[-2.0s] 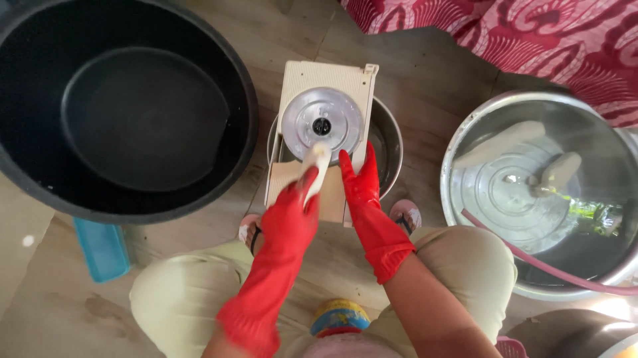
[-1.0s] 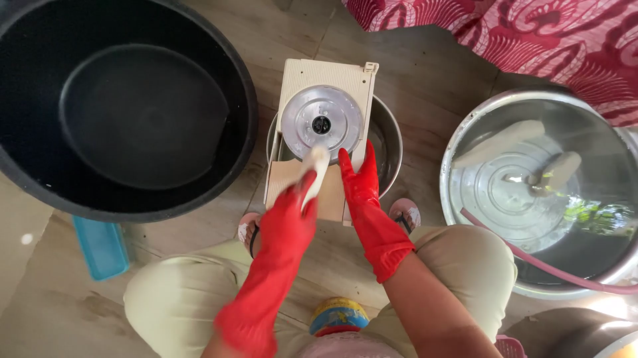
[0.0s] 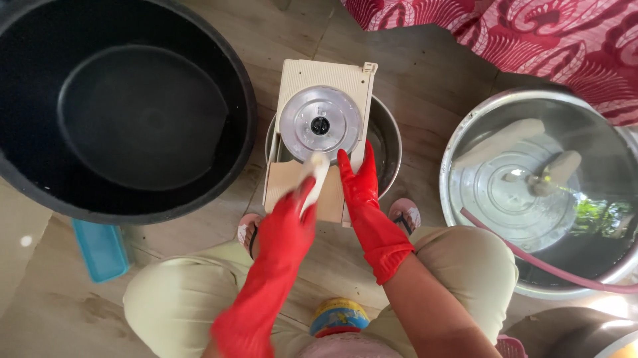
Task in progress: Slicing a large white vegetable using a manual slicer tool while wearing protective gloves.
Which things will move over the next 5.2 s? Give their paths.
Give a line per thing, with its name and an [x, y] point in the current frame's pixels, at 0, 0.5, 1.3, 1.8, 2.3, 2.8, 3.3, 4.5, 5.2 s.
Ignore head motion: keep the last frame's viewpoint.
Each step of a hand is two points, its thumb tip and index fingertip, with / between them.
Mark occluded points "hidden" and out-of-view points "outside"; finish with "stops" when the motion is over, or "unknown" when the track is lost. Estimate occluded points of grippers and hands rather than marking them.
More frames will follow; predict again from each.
peeled white vegetable piece: [313, 179] [310, 193] [319, 152] [321, 148] [320, 149] [319, 148] [319, 149] [309, 197] [316, 160]
left hand: [314, 203]/[314, 177] [309, 214]/[309, 190] [321, 180]/[318, 154] [323, 179]/[319, 153] [322, 177]/[318, 150] [321, 176]/[316, 149] [320, 175]/[315, 149] [312, 211]/[306, 186] [318, 184]/[312, 157]

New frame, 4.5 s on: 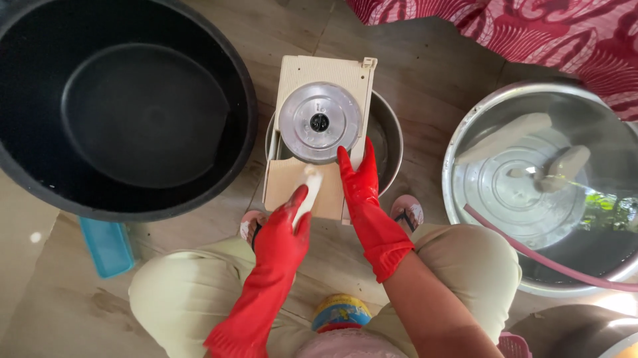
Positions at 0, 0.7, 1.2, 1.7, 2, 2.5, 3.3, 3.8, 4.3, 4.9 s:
peeled white vegetable piece: [308, 195] [315, 158] [318, 155] [320, 150] [307, 197] [307, 198] [320, 146] [319, 146] [319, 147] [318, 168]
left hand: [312, 209]/[305, 184] [317, 181]/[311, 155] [320, 179]/[314, 152] [319, 176]/[315, 150] [309, 209]/[305, 184] [309, 209]/[304, 184] [318, 167]/[313, 141] [318, 166]/[314, 140] [319, 168]/[314, 142] [320, 182]/[315, 155]

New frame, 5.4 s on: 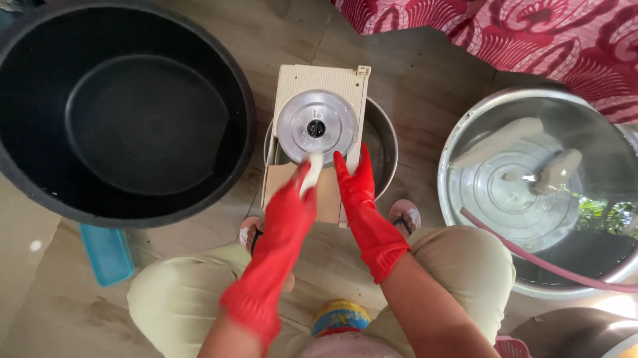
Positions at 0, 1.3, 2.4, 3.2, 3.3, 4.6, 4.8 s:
peeled white vegetable piece: [312, 173] [317, 159] [322, 148] [310, 184] [313, 159] [311, 181] [312, 169]
left hand: [314, 187]/[308, 162] [319, 176]/[313, 150] [325, 167]/[319, 139] [312, 195]/[308, 164] [317, 178]/[311, 147] [314, 196]/[308, 165] [317, 185]/[310, 154]

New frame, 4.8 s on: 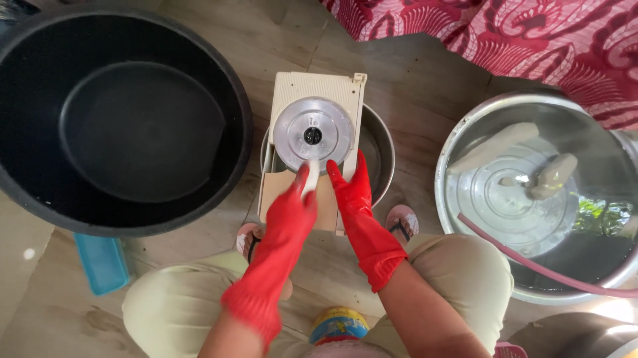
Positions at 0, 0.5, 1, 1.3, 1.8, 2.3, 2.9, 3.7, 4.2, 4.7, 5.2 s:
peeled white vegetable piece: [311, 177] [309, 176] [309, 178] [308, 179] [309, 178] [310, 173] [298, 173] [306, 194] [318, 153] [316, 148] [313, 147]
left hand: [315, 193]/[309, 162] [314, 192]/[308, 162] [312, 192]/[305, 163] [312, 190]/[306, 162] [312, 189]/[306, 160] [314, 187]/[309, 158] [296, 164]/[299, 149] [310, 209]/[303, 186] [322, 169]/[316, 151] [318, 165]/[312, 146] [318, 164]/[312, 145]

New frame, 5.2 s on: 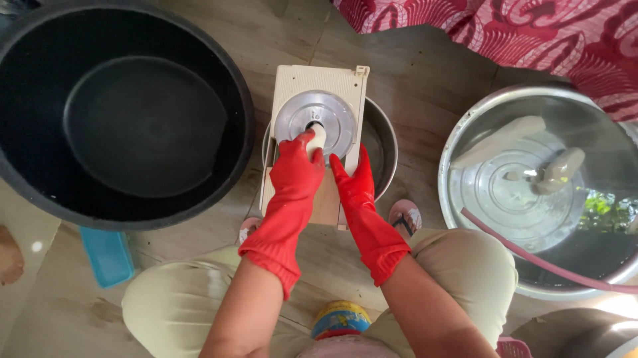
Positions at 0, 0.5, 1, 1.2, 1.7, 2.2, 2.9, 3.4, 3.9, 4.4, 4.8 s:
peeled white vegetable piece: [315, 139] [318, 140] [315, 143] [305, 184] [310, 171] [311, 164] [308, 178] [308, 179] [306, 179] [306, 178] [305, 185]
left hand: [320, 157]/[314, 137] [322, 157]/[317, 139] [319, 159]/[312, 140] [309, 192]/[306, 173] [314, 179]/[308, 163] [316, 174]/[311, 157] [314, 188]/[308, 177] [315, 188]/[309, 178] [312, 187]/[305, 176] [311, 185]/[305, 175] [310, 189]/[304, 181]

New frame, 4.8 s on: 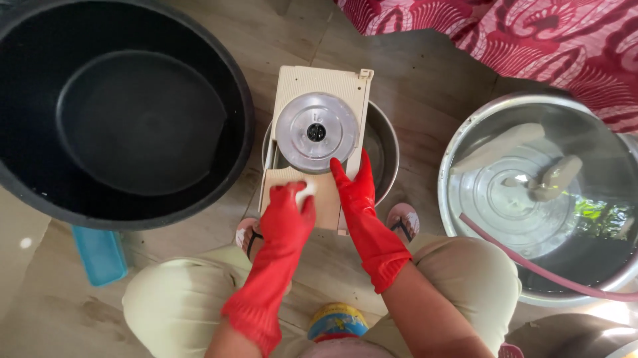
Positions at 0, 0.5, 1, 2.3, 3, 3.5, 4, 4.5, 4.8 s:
peeled white vegetable piece: [305, 191] [303, 189] [303, 188] [316, 140] [318, 150] [318, 149] [314, 131] [323, 140] hidden
left hand: [310, 195]/[305, 187] [311, 192]/[303, 186] [308, 191]/[301, 184] [322, 152]/[313, 147] [316, 143]/[310, 145] [309, 149]/[307, 126] [308, 129]/[315, 124] [317, 139]/[323, 134] [309, 176]/[317, 171]

